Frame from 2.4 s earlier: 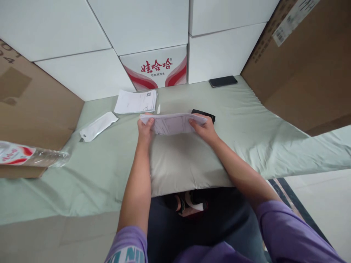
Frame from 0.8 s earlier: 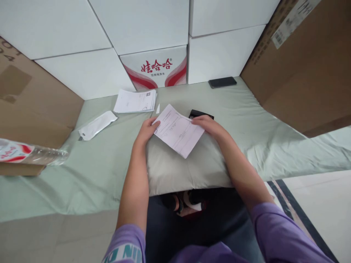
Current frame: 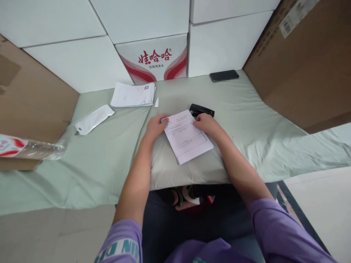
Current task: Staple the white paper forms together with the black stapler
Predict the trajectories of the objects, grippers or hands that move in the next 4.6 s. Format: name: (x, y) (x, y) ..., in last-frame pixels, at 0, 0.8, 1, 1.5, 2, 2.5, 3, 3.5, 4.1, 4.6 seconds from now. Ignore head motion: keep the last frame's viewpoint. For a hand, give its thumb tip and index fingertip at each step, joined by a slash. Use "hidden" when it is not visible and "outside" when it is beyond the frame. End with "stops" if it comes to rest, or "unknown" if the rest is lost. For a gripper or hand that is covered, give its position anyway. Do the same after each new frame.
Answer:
set of white paper forms: (187, 136) (192, 136) (192, 137) (194, 137) (201, 143) stops
black stapler: (202, 110) (202, 110) (199, 111) (197, 113) (195, 117) (195, 115) (197, 113) (197, 113) (200, 111) (200, 112)
left hand: (168, 120)/(171, 117) (171, 120)/(175, 117) (171, 121)/(175, 118) (172, 122)/(175, 119) (175, 130)/(178, 131) (181, 128)/(180, 129) (181, 128)/(180, 128) (183, 127)/(181, 128) (183, 127)/(181, 128) (186, 124)/(185, 122)
right hand: (194, 124)/(196, 125) (198, 94)/(197, 98) (192, 98)/(194, 99) (189, 103)/(191, 102) (182, 113)/(181, 113) (179, 109)/(182, 111) (181, 99)/(181, 106) (181, 100)/(182, 102) (180, 102)/(181, 101) (179, 101)/(178, 100)

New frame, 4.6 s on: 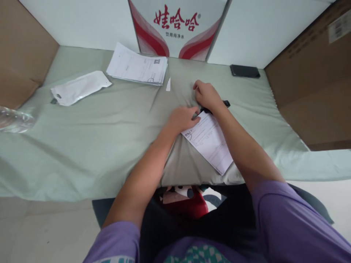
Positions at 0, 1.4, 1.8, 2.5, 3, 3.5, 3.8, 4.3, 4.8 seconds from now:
set of white paper forms: (210, 141) (208, 141) (208, 140) (195, 125) (183, 97) (182, 86) (184, 79) (186, 84) (184, 83)
black stapler: (216, 107) (226, 105) stops
left hand: (199, 117)/(197, 115) (199, 118)/(197, 116) (199, 117)/(195, 118) (184, 104)/(182, 106) (157, 79)/(155, 82) (154, 76)/(153, 77) (156, 76)/(154, 75) (163, 80)/(163, 78) (161, 82)/(162, 77)
right hand: (195, 89)/(193, 88) (204, 75)/(205, 83) (206, 72)/(206, 82) (201, 78)/(204, 85) (202, 88)/(206, 91) (207, 73)/(206, 77) (214, 63)/(208, 67) (208, 68)/(206, 69) (204, 77)/(200, 74)

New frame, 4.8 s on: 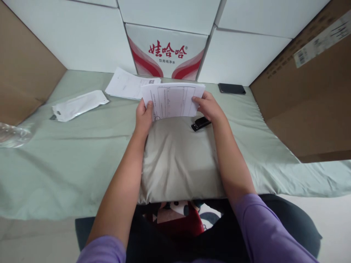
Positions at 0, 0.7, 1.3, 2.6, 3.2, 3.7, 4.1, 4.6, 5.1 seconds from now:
set of white paper forms: (173, 101) (170, 101) (173, 97) (176, 112) (176, 113) (176, 111) stops
left hand: (152, 101)/(154, 97) (148, 98)/(146, 104) (150, 100)/(150, 102) (154, 102)/(152, 101) (154, 102)/(153, 101) (154, 102)/(153, 100) (154, 101)/(153, 100) (154, 101)/(152, 100) (152, 100)/(150, 99)
right hand: (190, 96)/(188, 93) (191, 93)/(188, 93) (194, 85)/(190, 85) (191, 109)/(189, 106) (191, 108)/(189, 106) (191, 108)/(188, 106) (191, 108)/(188, 106) (192, 107)/(190, 105) (193, 100)/(196, 100)

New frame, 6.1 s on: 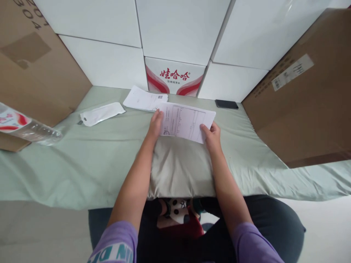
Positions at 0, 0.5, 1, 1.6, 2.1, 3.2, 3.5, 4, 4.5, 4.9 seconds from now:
set of white paper forms: (185, 122) (186, 129) (188, 154) (191, 157) (186, 159) (198, 163) stops
black stapler: (207, 128) (207, 128) (207, 128) (203, 131) (204, 133) stops
left hand: (162, 110)/(164, 111) (172, 116)/(172, 115) (182, 133)/(182, 133) (183, 134)/(183, 135) (184, 133)/(186, 136) (186, 138)/(188, 137) (189, 138)/(191, 134) (195, 138)/(194, 134) (194, 138)/(191, 134) (194, 139)/(191, 135)
right hand: (201, 124)/(201, 122) (208, 122)/(204, 123) (223, 121)/(220, 124) (204, 124)/(203, 128) (203, 125)/(205, 132) (204, 127)/(208, 133) (205, 127)/(206, 133) (204, 125)/(206, 132) (204, 126)/(208, 134) (202, 117)/(203, 118)

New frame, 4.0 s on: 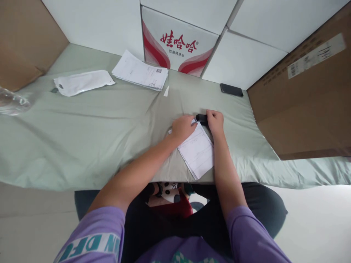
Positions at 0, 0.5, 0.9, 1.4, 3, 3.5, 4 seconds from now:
set of white paper forms: (196, 150) (196, 151) (197, 150) (199, 152) (204, 147) stops
black stapler: (204, 120) (204, 120) (205, 121) (207, 122) (211, 122) (212, 123) (214, 122)
left hand: (196, 123)/(195, 119) (194, 123)/(192, 119) (194, 124)/(191, 120) (193, 124)/(191, 124) (212, 107)/(208, 107) (214, 109)/(211, 110) (204, 103)/(205, 98)
right hand: (208, 109)/(208, 118) (206, 111)/(210, 120) (206, 101)/(207, 102) (198, 107)/(197, 107) unknown

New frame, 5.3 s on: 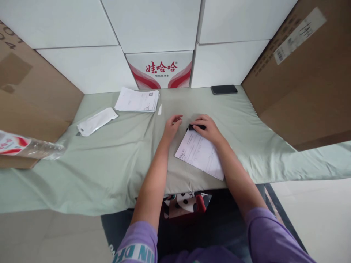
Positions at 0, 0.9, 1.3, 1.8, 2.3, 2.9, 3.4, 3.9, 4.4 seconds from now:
black stapler: (198, 127) (196, 127) (200, 125) (200, 124) (202, 122) (195, 126) (202, 127) (203, 126) (210, 124)
left hand: (180, 121)/(183, 117) (186, 132)/(186, 134) (186, 131)/(186, 133) (188, 128)/(188, 131) (186, 125)/(185, 120) (195, 126)/(194, 125) stops
right hand: (193, 126)/(190, 125) (192, 126)/(189, 123) (194, 124)/(193, 122) (196, 122)/(195, 120) (203, 115)/(199, 114) (195, 123)/(191, 121) (216, 112)/(208, 109) (225, 113)/(213, 105) (246, 106)/(229, 108)

